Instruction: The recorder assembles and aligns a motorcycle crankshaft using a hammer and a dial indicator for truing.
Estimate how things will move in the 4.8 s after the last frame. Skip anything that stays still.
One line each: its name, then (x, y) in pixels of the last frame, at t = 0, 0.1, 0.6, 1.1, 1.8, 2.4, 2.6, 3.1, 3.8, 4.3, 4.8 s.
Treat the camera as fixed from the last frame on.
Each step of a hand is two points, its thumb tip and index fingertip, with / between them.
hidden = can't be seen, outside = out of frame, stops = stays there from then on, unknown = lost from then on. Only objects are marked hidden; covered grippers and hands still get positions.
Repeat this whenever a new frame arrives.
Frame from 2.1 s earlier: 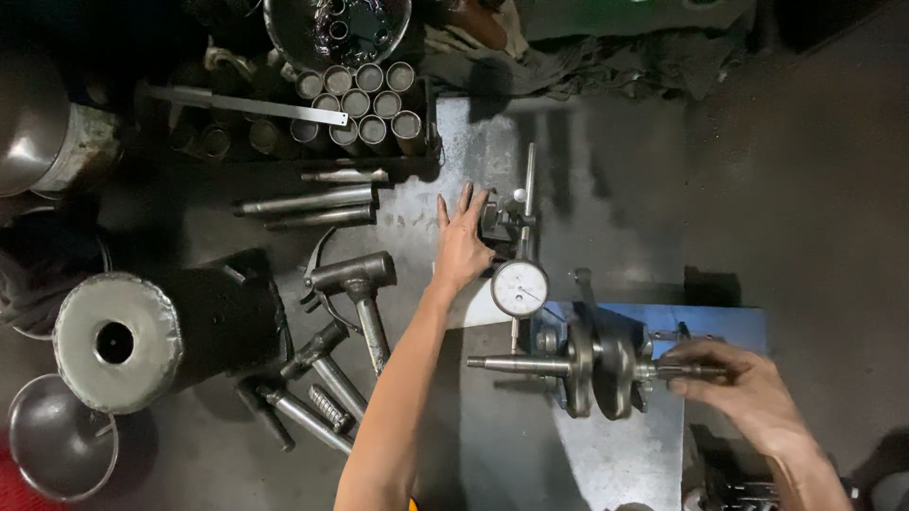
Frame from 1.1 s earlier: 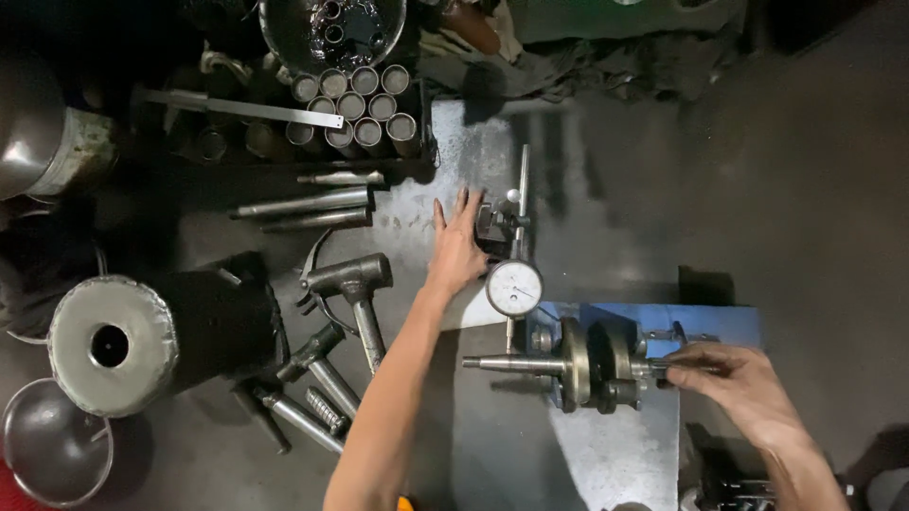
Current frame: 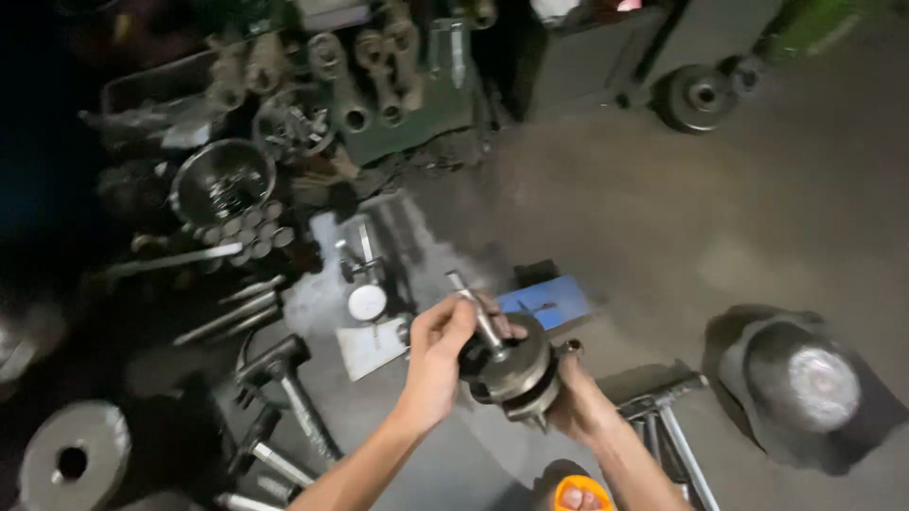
steel motorcycle crankshaft with connecting rod: (514, 363) (558, 385) outside (900, 396) (455, 377) (441, 380) (443, 376) (470, 386) stops
left hand: (467, 307)/(492, 316) (543, 306)/(562, 324) (463, 355)/(470, 321) (451, 382)/(455, 361) (394, 404)/(387, 378) (395, 417)/(398, 411) (398, 414)/(400, 409) (430, 407)/(418, 384) stops
right hand: (565, 356)/(528, 350) (608, 352)/(553, 348) outside (861, 391)/(906, 381) (521, 378)/(502, 356) (486, 365)/(483, 355) (490, 360)/(485, 347) (529, 368)/(534, 377) (532, 380)/(526, 360) (532, 378)/(533, 379) (525, 387)/(519, 359)

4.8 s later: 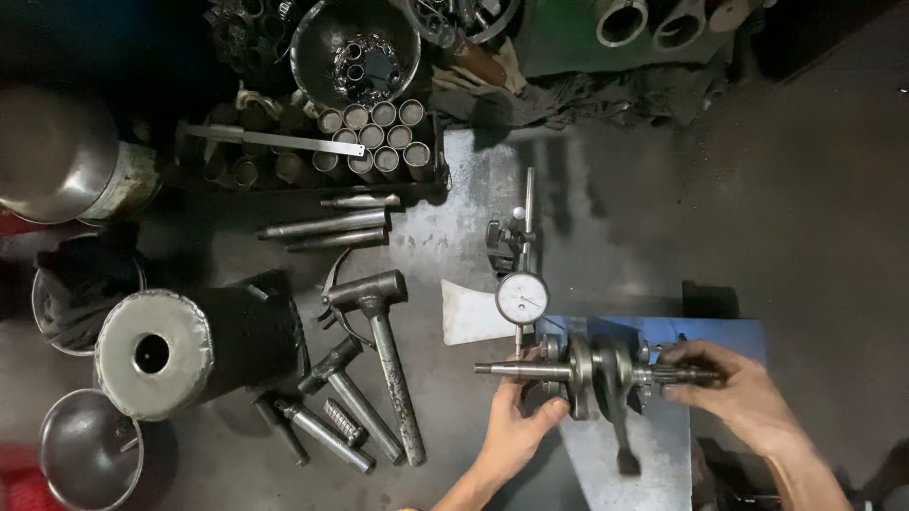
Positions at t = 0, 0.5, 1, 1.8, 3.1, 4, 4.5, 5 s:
steel motorcycle crankshaft with connecting rod: (599, 373) (599, 373) (598, 374) (598, 373) (591, 355) (785, 501) outside outside
left hand: (564, 406)/(544, 353) (565, 405)/(547, 355) (563, 406)/(549, 359) (563, 407)/(544, 358) (531, 378)/(529, 373) outside unknown
right hand: (667, 400)/(667, 357) (675, 374)/(677, 368) (672, 392)/(671, 368) (672, 397)/(674, 372) (666, 351)/(666, 378) (833, 455)/(763, 393) outside outside

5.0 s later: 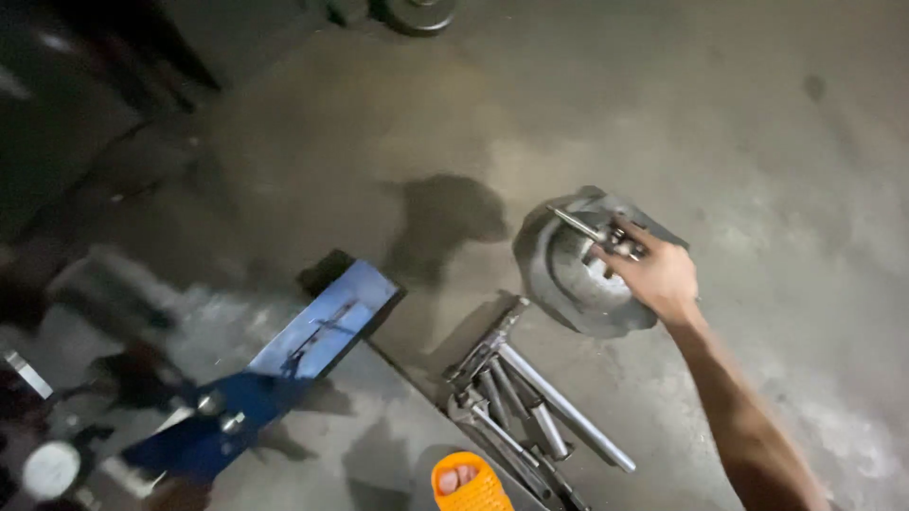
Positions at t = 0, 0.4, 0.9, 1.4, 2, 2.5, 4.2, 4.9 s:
steel motorcycle crankshaft with connecting rod: (621, 243) (363, 391) (219, 451) (225, 456) (258, 442) (259, 439) (177, 492) outside
right hand: (598, 253)/(623, 223) (442, 427)/(371, 332) (280, 388)/(265, 379) (268, 404)/(256, 390) (317, 373)/(334, 360) (330, 390)/(313, 367) (272, 421)/(231, 384) outside

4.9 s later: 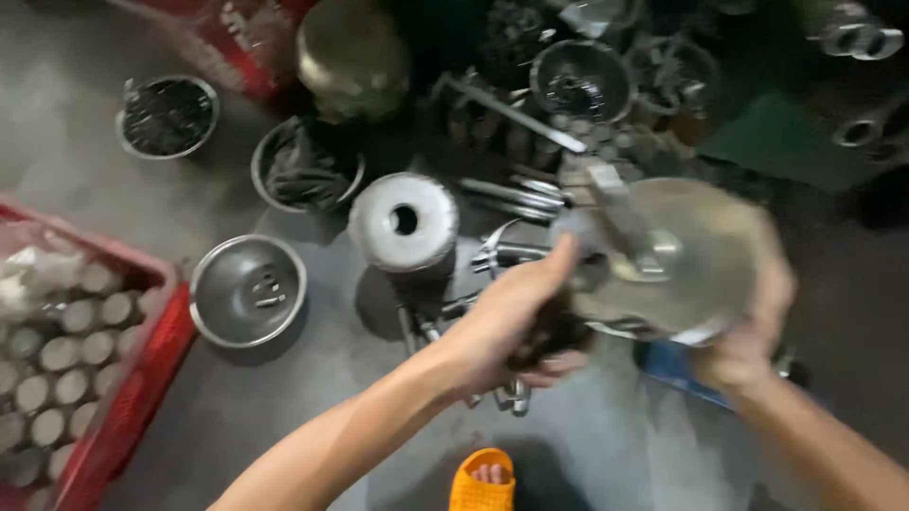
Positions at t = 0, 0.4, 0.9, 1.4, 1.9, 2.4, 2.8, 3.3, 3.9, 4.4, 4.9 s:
steel motorcycle crankshaft with connecting rod: (668, 263) (334, 309) (348, 285) (355, 284) (354, 285) (382, 315) (678, 368) (795, 381) (738, 364) (733, 368) (735, 372)
small dark metal hammer: (409, 332) (409, 332) (462, 364) (336, 213) (422, 367) (418, 350) (416, 341) stops
left hand: (571, 248)/(608, 319) (303, 322)/(336, 325) (318, 301)/(327, 309) (319, 292)/(344, 301) (317, 293)/(343, 303) (346, 324)/(367, 331) (591, 342)/(621, 367) (713, 347)/(717, 350) (672, 354)/(675, 360) (695, 367)/(677, 350) (729, 368)/(704, 348)
right hand: (698, 294)/(707, 241) (412, 371)/(440, 366) (451, 322)/(452, 328) (328, 157)/(333, 162) (381, 374)/(383, 373) (463, 377)/(445, 346) (712, 419)/(734, 412) (850, 430)/(839, 395) (806, 389)/(806, 386) (816, 402)/(797, 386) (797, 410)/(787, 407)

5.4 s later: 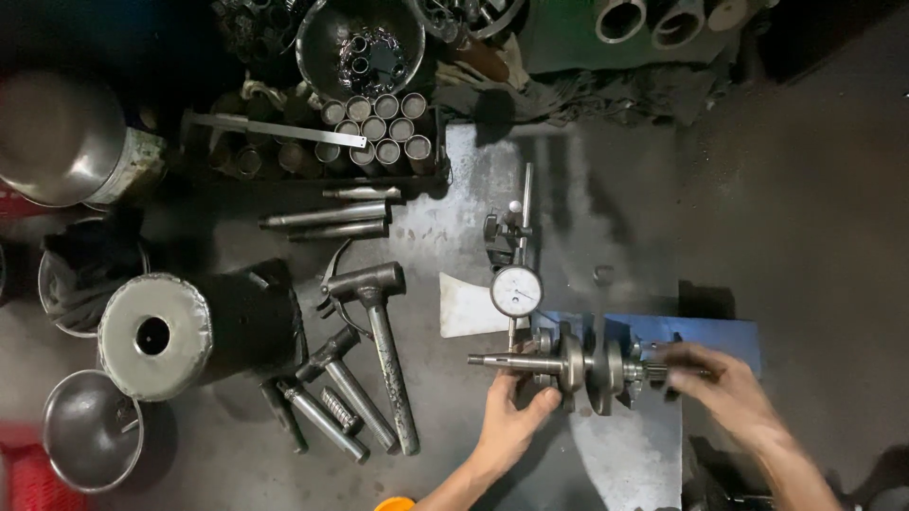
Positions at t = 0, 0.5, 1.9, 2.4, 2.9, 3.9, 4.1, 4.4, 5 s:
left hand: (553, 394)/(545, 360) (555, 395)/(543, 357) (483, 269)/(484, 212) stops
right hand: (673, 383)/(664, 355) (670, 385)/(659, 352) (677, 372)/(662, 355) (664, 394)/(659, 370) (671, 387)/(667, 377) (669, 395)/(661, 360) (677, 383)/(663, 370) stops

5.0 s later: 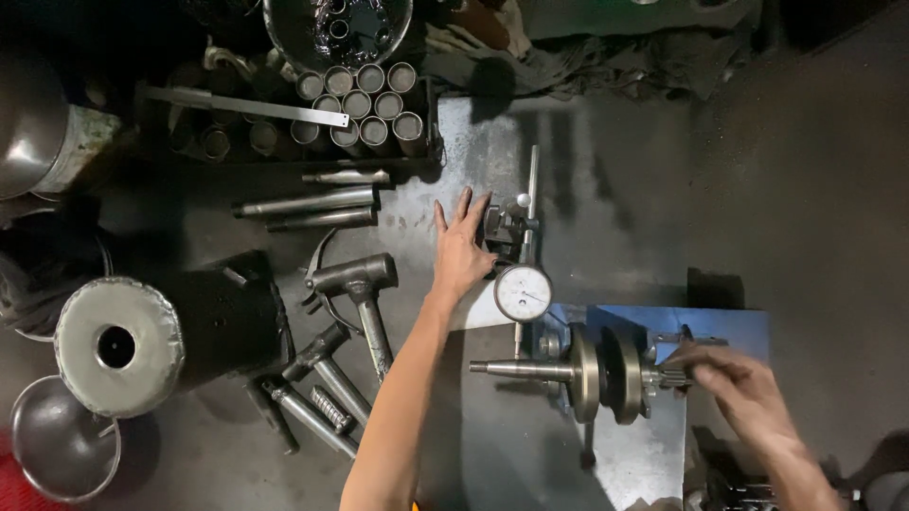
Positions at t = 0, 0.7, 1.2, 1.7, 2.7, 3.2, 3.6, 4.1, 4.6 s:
steel motorcycle crankshaft with connecting rod: (604, 372) (603, 374) (588, 363) (589, 359) (601, 362) (635, 479) (783, 458) outside outside
left hand: (487, 256)/(489, 196) (488, 255)/(491, 194) (475, 334)/(465, 305) (503, 422)/(504, 400) (526, 381)/(527, 375) (526, 370)/(585, 374) outside (531, 264)/(553, 228) (451, 233)/(463, 234)
right hand: (695, 378)/(678, 364) (680, 406)/(679, 349) (680, 379)/(672, 358) (669, 382)/(666, 347) (681, 373)/(669, 367) (687, 425)/(655, 407) (832, 443)/(774, 384) outside outside

